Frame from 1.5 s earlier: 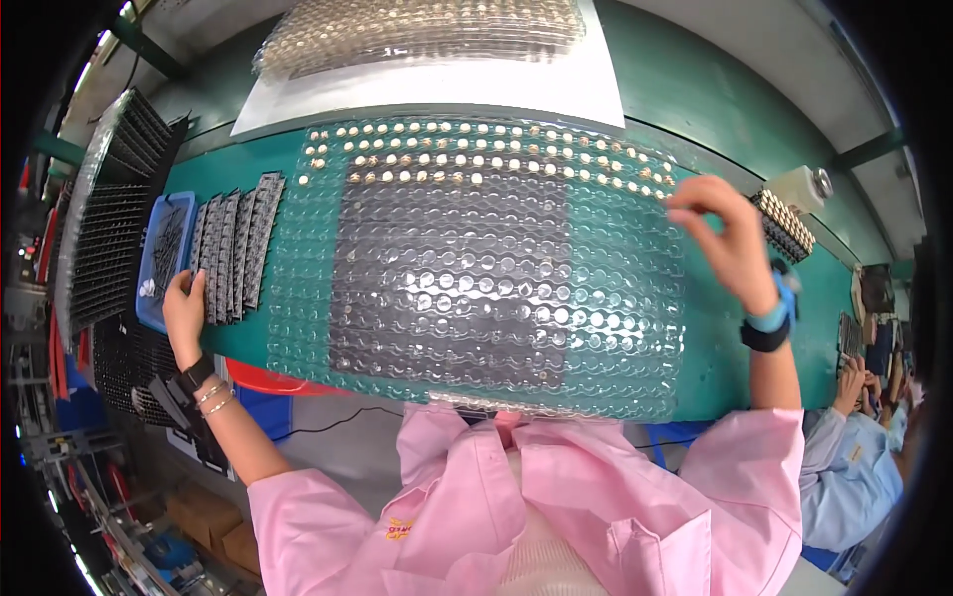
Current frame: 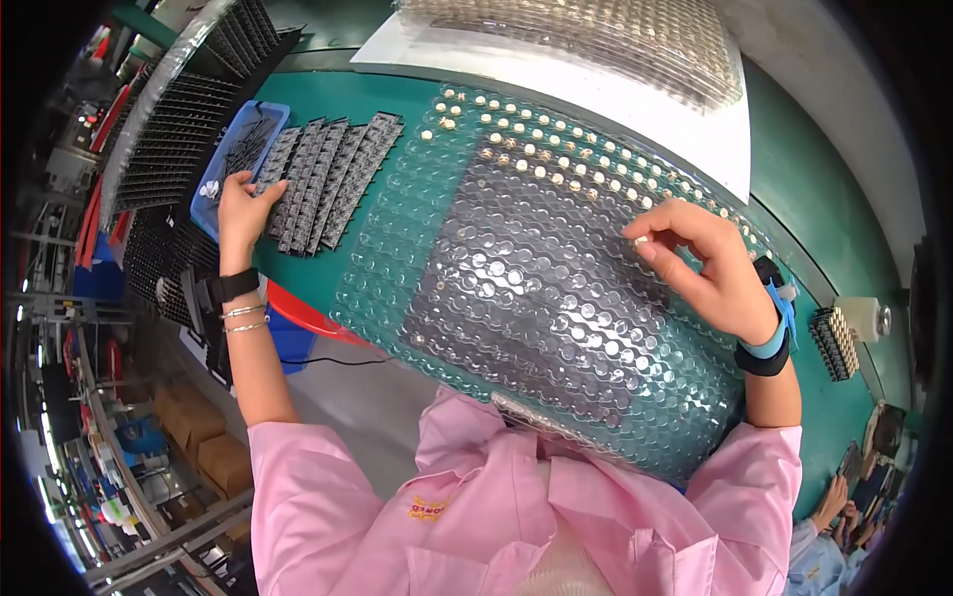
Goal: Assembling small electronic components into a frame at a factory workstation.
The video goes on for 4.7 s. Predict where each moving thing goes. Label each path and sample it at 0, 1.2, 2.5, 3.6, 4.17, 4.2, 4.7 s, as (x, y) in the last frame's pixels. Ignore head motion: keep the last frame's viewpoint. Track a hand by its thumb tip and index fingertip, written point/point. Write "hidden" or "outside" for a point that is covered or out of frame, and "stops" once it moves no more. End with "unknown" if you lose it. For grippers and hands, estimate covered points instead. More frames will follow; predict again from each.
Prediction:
black circuit board strip: (271, 168) (600, 369) (594, 371) (591, 372) (529, 373) (527, 373) (544, 367)
small round white component: (642, 241) (672, 310) (673, 307) (659, 307) (581, 278) (580, 278) (601, 271)
small round white component: (593, 194) (593, 194) (593, 194) (593, 194) (590, 197) (592, 198) (625, 262)
left hand: (280, 182)/(247, 175) (600, 454)/(595, 349) (593, 396)/(583, 369) (589, 385)/(583, 359) (535, 375)/(527, 358) (535, 375)/(526, 359) (547, 369)/(542, 352)
right hand: (650, 255)/(645, 237) (642, 356)/(634, 330) (660, 336)/(689, 304) (681, 299)/(698, 264) (612, 188)/(603, 183) (612, 189)/(603, 184) (646, 255)/(634, 248)

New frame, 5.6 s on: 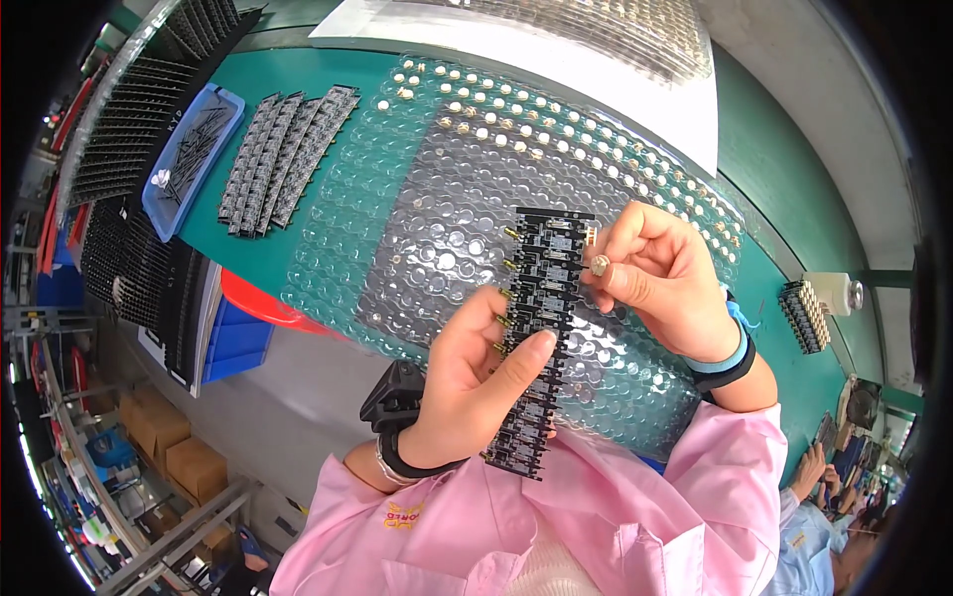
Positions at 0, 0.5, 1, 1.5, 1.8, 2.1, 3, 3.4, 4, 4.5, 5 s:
black circuit board strip: (536, 340) (544, 336) (484, 343) (478, 343) (474, 333) (484, 329) (494, 332) (474, 330) (445, 331) (455, 329) (480, 334)
small round white component: (591, 237) (597, 237) (518, 217) (512, 215) (496, 204) (504, 198) (522, 206) (494, 204) (454, 203) (471, 202) (499, 205)
small round white component: (600, 265) (594, 267) (521, 250) (515, 248) (504, 235) (513, 228) (527, 237) (501, 235) (465, 231) (479, 231) (506, 236)
small round white component: (538, 152) (538, 152) (538, 152) (532, 149) (545, 187) (538, 274) (529, 272) (501, 267) (464, 264) (478, 264) (506, 269)
small round white component: (520, 146) (520, 146) (520, 146) (520, 146) (520, 146) (520, 146) (520, 146) (520, 146) (516, 141) (542, 177) (540, 255)
left hand: (549, 337)/(541, 321) (554, 339)/(544, 320) (480, 324)/(495, 307) (474, 324)/(486, 306) (475, 321)/(481, 303) (488, 316)/(491, 299) (504, 323)/(498, 310) (479, 317)/(481, 302) (444, 319)/(447, 304) (456, 317)/(461, 301) (479, 319)/(484, 301)
right hand: (608, 276)/(598, 250) (597, 282)/(598, 254) (572, 155)/(563, 142) (558, 153)/(548, 144) (564, 196)/(554, 183) (555, 285)/(546, 261) (548, 282)/(546, 256) (550, 226)/(547, 201) (542, 140)/(527, 136) (552, 173)/(543, 171) (555, 265)/(539, 238)

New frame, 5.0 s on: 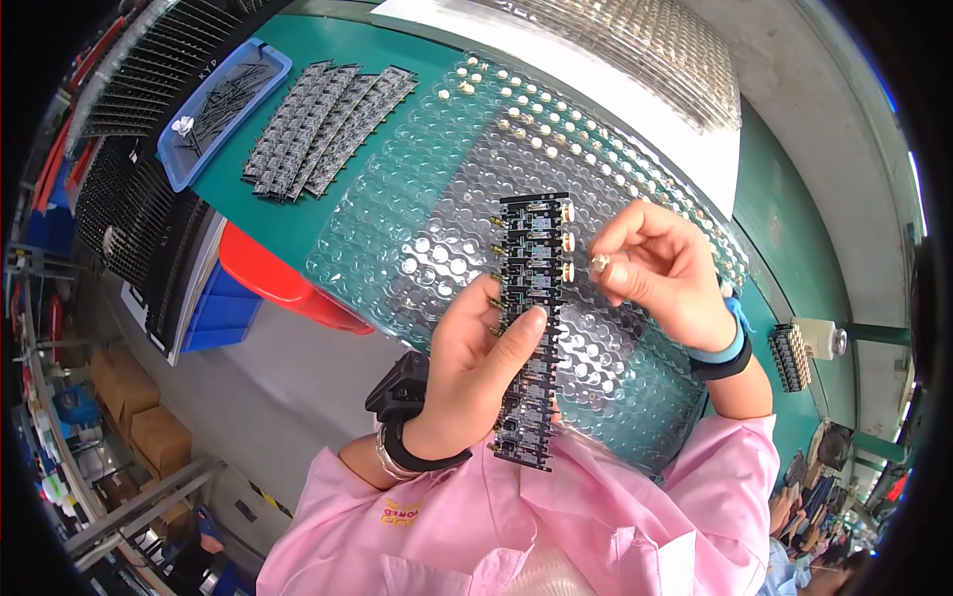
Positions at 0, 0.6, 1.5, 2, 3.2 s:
black circuit board strip: (530, 329) (534, 329) (528, 321) (487, 315) (488, 306)
small round white component: (567, 212) (570, 212) (563, 208) (508, 195) (503, 185)
small round white component: (567, 241) (571, 240) (564, 238) (513, 224) (508, 213)
small round white component: (567, 271) (571, 270) (564, 266) (516, 254) (512, 243)
small round white component: (599, 264) (581, 298) (563, 296) (520, 285) (516, 272)
small round white component: (551, 152) (551, 152) (551, 152) (552, 149) (566, 204)
left hand: (535, 314)/(535, 299) (542, 313)/(539, 299) (538, 310)/(532, 298) (493, 301)/(495, 289) (483, 282)/(492, 279)
right hand: (612, 274)/(599, 248) (589, 315)/(586, 290) (574, 311)/(581, 290) (575, 152)/(565, 144) (593, 203)/(581, 197)

